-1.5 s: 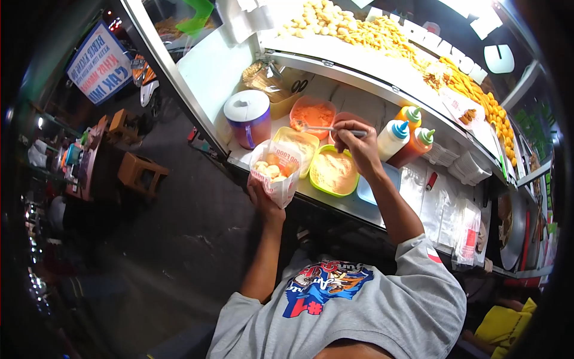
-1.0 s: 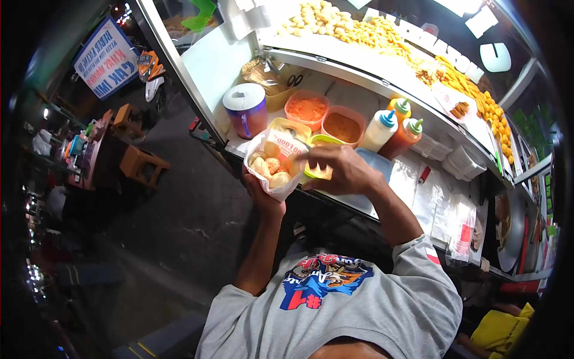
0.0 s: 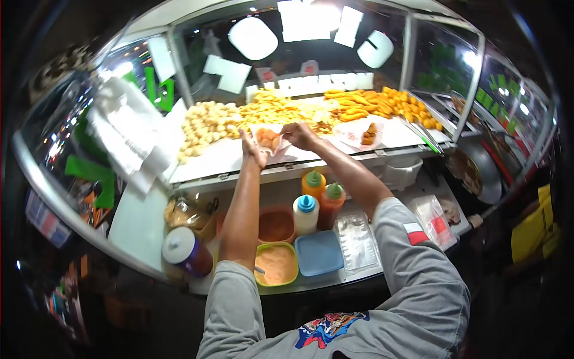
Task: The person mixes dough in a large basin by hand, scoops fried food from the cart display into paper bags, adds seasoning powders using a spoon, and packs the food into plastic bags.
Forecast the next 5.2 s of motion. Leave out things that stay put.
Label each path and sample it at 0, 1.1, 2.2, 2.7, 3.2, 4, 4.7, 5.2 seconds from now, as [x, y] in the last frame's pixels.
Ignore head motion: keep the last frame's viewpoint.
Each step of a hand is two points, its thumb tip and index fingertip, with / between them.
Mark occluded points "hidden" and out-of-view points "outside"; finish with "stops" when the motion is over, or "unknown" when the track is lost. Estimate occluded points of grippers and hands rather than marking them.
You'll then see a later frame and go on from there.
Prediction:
paper bag of round fried snacks: [267, 141] [279, 130] stops
paper bag of fried sticks: [362, 135] [364, 130] [320, 287] [241, 313] [226, 314] [223, 304] [238, 301] [245, 296]
metal spoon: [257, 269] [257, 269] [257, 269] [246, 272] [240, 270] [232, 289] [251, 274] [285, 270]
left hand: [238, 128]/[258, 125] [377, 256]/[370, 239] [303, 298]/[316, 275] [225, 329]/[222, 310] [211, 323]/[210, 307] [210, 318]/[210, 303] [222, 317]/[227, 299] [228, 312]/[233, 294]
right hand: [284, 136]/[281, 133] [371, 130]/[377, 136] [398, 299]/[399, 288] [262, 279]/[256, 270] [245, 267]/[242, 266] [249, 280]/[249, 285] [279, 276]/[272, 276] [304, 269]/[300, 271]

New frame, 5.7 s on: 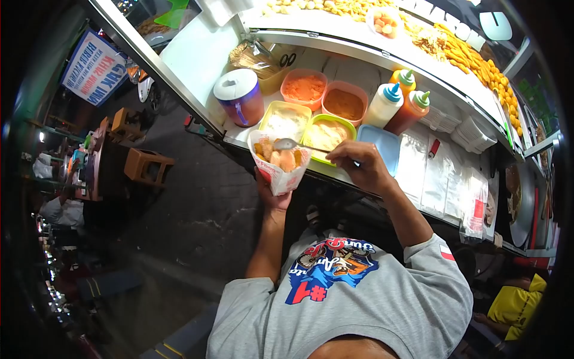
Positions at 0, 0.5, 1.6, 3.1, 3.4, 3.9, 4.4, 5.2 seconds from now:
paper bag of fried sticks: [279, 162] [259, 145] [255, 150] [352, 19] stops
metal spoon: [305, 147] [308, 96] [293, 129] stops
clear plastic carrier bag: hidden hidden hidden hidden hidden hidden [354, 80] [424, 219]
left hand: [254, 169]/[269, 153] [243, 153]/[251, 134] [234, 159]/[245, 138] [346, 65]/[355, 68] [361, 80]/[375, 78] [366, 82]/[366, 76] [320, 99]/[319, 78] [400, 207]/[395, 196]
right hand: [338, 160]/[331, 157] [318, 97]/[316, 95] [308, 134]/[299, 112] [373, 19]/[368, 16] [417, 54]/[415, 47] [470, 197]/[473, 194] [462, 240]/[465, 236] [451, 236]/[450, 233]

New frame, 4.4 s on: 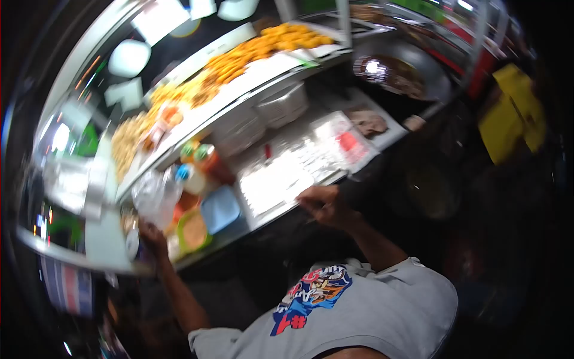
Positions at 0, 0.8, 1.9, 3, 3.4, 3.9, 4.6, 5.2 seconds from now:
paper bag of round fried snacks: [169, 117] [169, 117] [170, 116] [259, 171] [281, 158] [272, 162] stops
paper bag of fried sticks: [151, 141] [151, 141] [151, 141] [151, 141] [151, 141] [151, 141] [149, 142] [192, 131]
clear plastic carrier bag: [157, 196] [238, 234] [206, 202] [262, 179] [272, 179] [262, 170] [224, 190] [262, 169]
left hand: [150, 224]/[141, 215] [222, 242]/[213, 239] [217, 228]/[193, 200] [260, 199]/[236, 185] [264, 207]/[241, 184] [253, 195]/[231, 174] [237, 206]/[218, 182] [249, 200]/[229, 176]
right hand: [300, 204]/[299, 199] [276, 217]/[258, 224] [177, 106]/[173, 110] [273, 153]/[270, 153] [301, 149]/[293, 144] [295, 148]/[294, 140] [156, 135]/[153, 135] [209, 106]/[215, 108]

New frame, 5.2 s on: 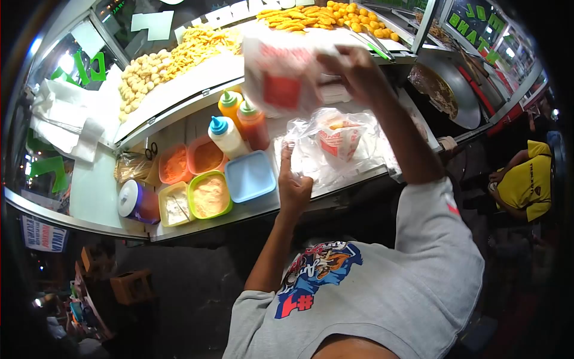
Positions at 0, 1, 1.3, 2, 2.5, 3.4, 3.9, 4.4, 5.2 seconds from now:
paper bag of round fried snacks: [339, 137] [338, 144] [322, 129] [321, 135] [319, 132] [316, 128] [316, 145] [293, 142] [302, 139]
paper bag of fried sticks: [281, 76] [305, 158] [306, 139] [295, 149] [293, 145] [288, 144] [292, 162] [276, 159] [288, 159]
clear plastic carrier bag: [330, 146] [321, 149] [317, 143] [312, 143] [308, 141] [306, 137] [310, 147] [297, 148] [286, 135]
left hand: [304, 176]/[287, 143] [305, 150]/[273, 137] [299, 143]/[286, 114] [271, 145]/[265, 118] [267, 157]/[255, 125] [283, 163]/[267, 130] [280, 167]/[268, 125] [281, 163]/[277, 130] [255, 182]/[248, 151]
right hand: [317, 56]/[315, 60] [345, 137]/[346, 126] [335, 135]/[336, 134] [346, 113]/[338, 108] [324, 156]/[304, 140] [314, 150]/[314, 148] [323, 165]/[301, 152] [138, 134]/[133, 136] [120, 167]/[121, 163]

